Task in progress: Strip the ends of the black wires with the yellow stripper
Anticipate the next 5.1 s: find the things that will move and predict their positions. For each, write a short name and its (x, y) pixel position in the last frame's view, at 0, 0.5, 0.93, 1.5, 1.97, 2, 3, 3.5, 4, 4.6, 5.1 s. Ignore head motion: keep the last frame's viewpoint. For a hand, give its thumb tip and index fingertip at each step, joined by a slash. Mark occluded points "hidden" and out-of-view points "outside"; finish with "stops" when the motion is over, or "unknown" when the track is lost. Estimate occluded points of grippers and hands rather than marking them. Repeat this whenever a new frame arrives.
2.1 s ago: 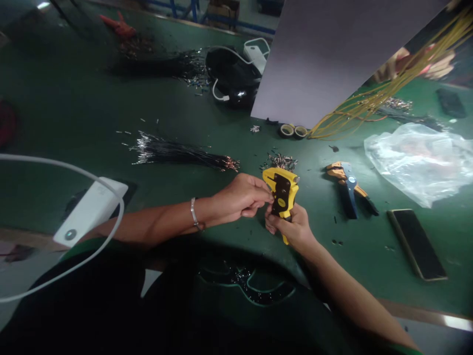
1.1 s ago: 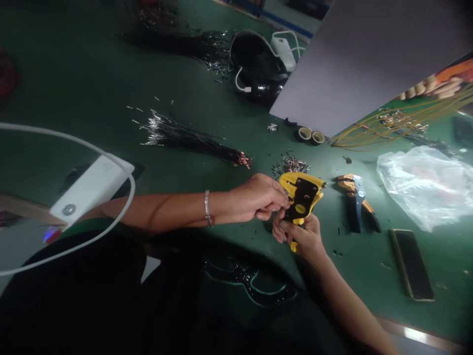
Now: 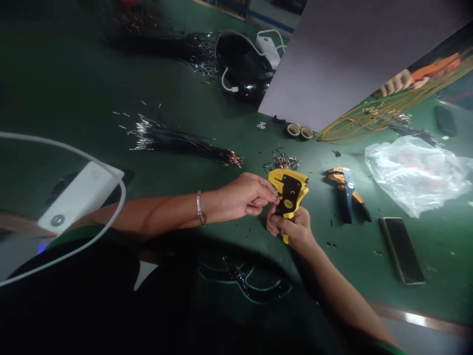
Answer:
yellow wire stripper: (289, 195) (289, 194) (289, 193) (288, 189) (288, 189) (288, 189) (301, 187) (315, 184) (314, 187) (310, 187) (309, 189)
short black wire: (279, 197) (278, 197) (279, 192) (277, 193) (277, 193) (277, 194) (281, 186) (284, 197) (284, 211) (280, 212) (281, 214)
left hand: (277, 202)/(275, 197) (276, 201)/(276, 196) (274, 199)/(275, 193) (272, 197)/(274, 194) (273, 198)/(275, 194) (274, 198)/(276, 194) (272, 189)/(280, 186) (276, 198)/(283, 197) (279, 217)/(283, 217) (280, 216)/(281, 220) (279, 214)/(279, 219)
right hand: (270, 217)/(275, 214) (271, 217)/(274, 213) (271, 214)/(275, 210) (273, 217)/(275, 211) (273, 216)/(276, 209) (272, 215)/(276, 209) (283, 213)/(286, 203) (293, 212)/(293, 199) (290, 215)/(289, 203) (289, 216)/(289, 207) (286, 215)/(285, 207)

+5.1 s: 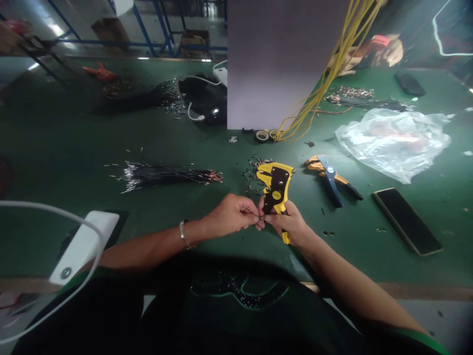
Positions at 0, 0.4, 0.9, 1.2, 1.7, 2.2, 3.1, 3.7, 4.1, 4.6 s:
yellow wire stripper: (277, 188) (275, 190) (279, 187) (272, 191) (265, 193) (261, 192) (252, 208) (254, 209) (253, 207) (251, 203)
short black wire: (259, 218) (260, 218) (255, 203) (250, 191) (252, 195) (249, 196) hidden hidden hidden hidden
left hand: (259, 219)/(259, 223) (258, 220)/(260, 222) (253, 205)/(252, 207) (248, 191)/(246, 194) (251, 197)/(253, 200) (248, 196)/(249, 200) (251, 206)/(247, 209) (247, 210)/(244, 213) (245, 209)/(247, 211) (249, 208)/(245, 208)
right hand: (263, 218)/(262, 210) (263, 221)/(262, 212) (267, 220)/(263, 207) (263, 219)/(257, 210) (257, 214)/(250, 215) (253, 217)/(251, 207) (259, 219)/(255, 200) (256, 222)/(255, 211) (257, 220)/(256, 212) (258, 218)/(255, 210)

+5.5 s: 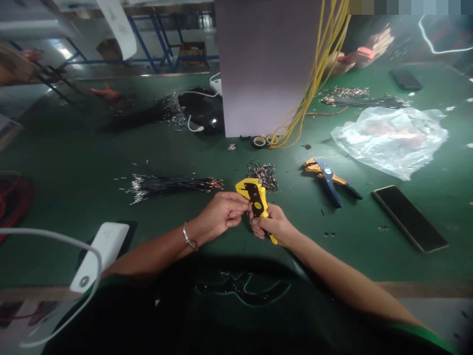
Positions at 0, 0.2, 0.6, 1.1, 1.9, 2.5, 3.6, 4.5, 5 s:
yellow wire stripper: (256, 200) (259, 200) (256, 199) (257, 199) (259, 199) (257, 198) (256, 198) (259, 197) (271, 187)
short black wire: (250, 205) (252, 205) (250, 205) (251, 204) (252, 204) (250, 203) (249, 203) (250, 202) (244, 194)
left hand: (248, 208)/(247, 206) (250, 208)/(248, 207) (249, 208)/(247, 205) (248, 208)/(248, 203) (248, 208)/(248, 205) (249, 206)/(246, 204) (244, 206)/(245, 201) (247, 204)/(245, 203) (243, 196)/(243, 197)
right hand: (250, 222)/(253, 216) (250, 219)/(254, 216) (249, 217)/(254, 214) (254, 223)/(256, 215) (252, 221)/(255, 215) (251, 219)/(255, 213) (253, 221)/(255, 214) (253, 221)/(254, 213) (265, 215)/(262, 205)

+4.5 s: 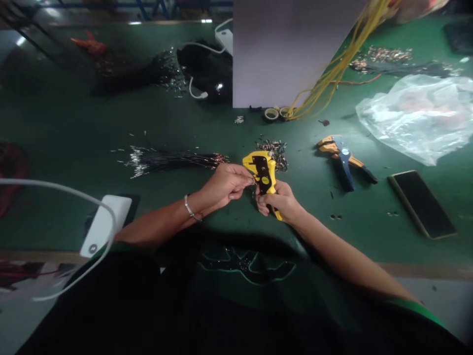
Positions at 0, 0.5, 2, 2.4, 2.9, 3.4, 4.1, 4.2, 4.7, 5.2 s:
yellow wire stripper: (264, 176) (279, 165) (271, 178) (267, 185) (265, 189) (264, 192) (263, 189) (263, 186) (263, 186) (266, 180)
short black wire: (255, 180) (249, 171) (241, 170) (239, 174) (236, 179) (234, 182) (237, 173) (237, 171) stops
left hand: (251, 182)/(249, 181) (247, 173)/(248, 174) (236, 174)/(240, 175) (236, 177)/(236, 178) (230, 184)/(233, 182) (230, 183)/(231, 184) (232, 175)/(233, 175) (233, 174)/(233, 175) (234, 172)/(234, 173) (234, 169)/(234, 172)
right hand: (256, 200)/(258, 192) (270, 194)/(267, 184) (271, 208)/(260, 197) (268, 214)/(258, 207) (265, 219)/(257, 212) (261, 220)/(260, 217) (258, 214)/(258, 206) (258, 211)/(258, 204) (260, 213)/(259, 205) (263, 210)/(261, 201)

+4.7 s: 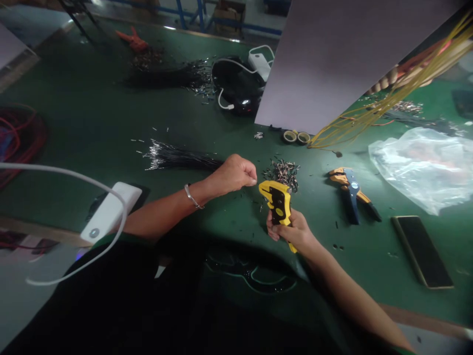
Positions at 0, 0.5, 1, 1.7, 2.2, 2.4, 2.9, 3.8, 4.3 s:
yellow wire stripper: (279, 204) (284, 199) (288, 202) (280, 200) (277, 197) (279, 196) (281, 197) (292, 196) (290, 195)
short black wire: (258, 182) (259, 182) (260, 182) (258, 181) (254, 181) (255, 180) (256, 179) (256, 171) (262, 174)
left hand: (255, 184)/(255, 186) (256, 182)/(255, 185) (256, 181)/(255, 183) (253, 181)/(253, 183) (252, 181)/(252, 182) (252, 181)/(252, 182) (253, 180)/(253, 182) (250, 171)/(250, 174) (255, 176)/(257, 180)
right hand: (272, 229)/(273, 221) (277, 228)/(276, 218) (279, 232)/(276, 223) (271, 227)/(271, 218) (272, 226)/(272, 217) (274, 227)/(273, 218) (277, 229)/(273, 220) (285, 226)/(278, 213) (283, 226)/(274, 212)

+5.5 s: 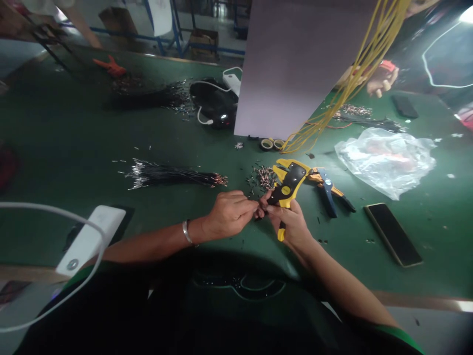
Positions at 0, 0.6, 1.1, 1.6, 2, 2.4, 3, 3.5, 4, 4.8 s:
yellow wire stripper: (288, 184) (282, 186) (285, 184) (277, 191) (280, 185) (265, 192) (260, 192) (269, 194) (267, 202) (268, 206)
short black wire: (259, 205) (256, 207) (258, 210) (259, 211) (258, 205) (250, 192) (246, 195) (241, 181) (243, 187) (243, 190)
left hand: (252, 206)/(255, 215) (254, 205)/(257, 213) (255, 211)/(253, 218) (258, 211)/(255, 220) (253, 205)/(257, 206) (248, 193)/(250, 196) (244, 195)/(244, 195) (236, 183)/(238, 183) (239, 189)/(240, 190) (240, 191)/(240, 192)
right hand: (265, 208)/(269, 201) (261, 211)/(263, 206) (265, 211)/(266, 205) (261, 215)/(262, 208) (266, 211)/(265, 196) (258, 220)/(254, 202) (260, 225)/(251, 203) (268, 228)/(256, 206) (266, 233)/(254, 217) (262, 234)/(261, 228)

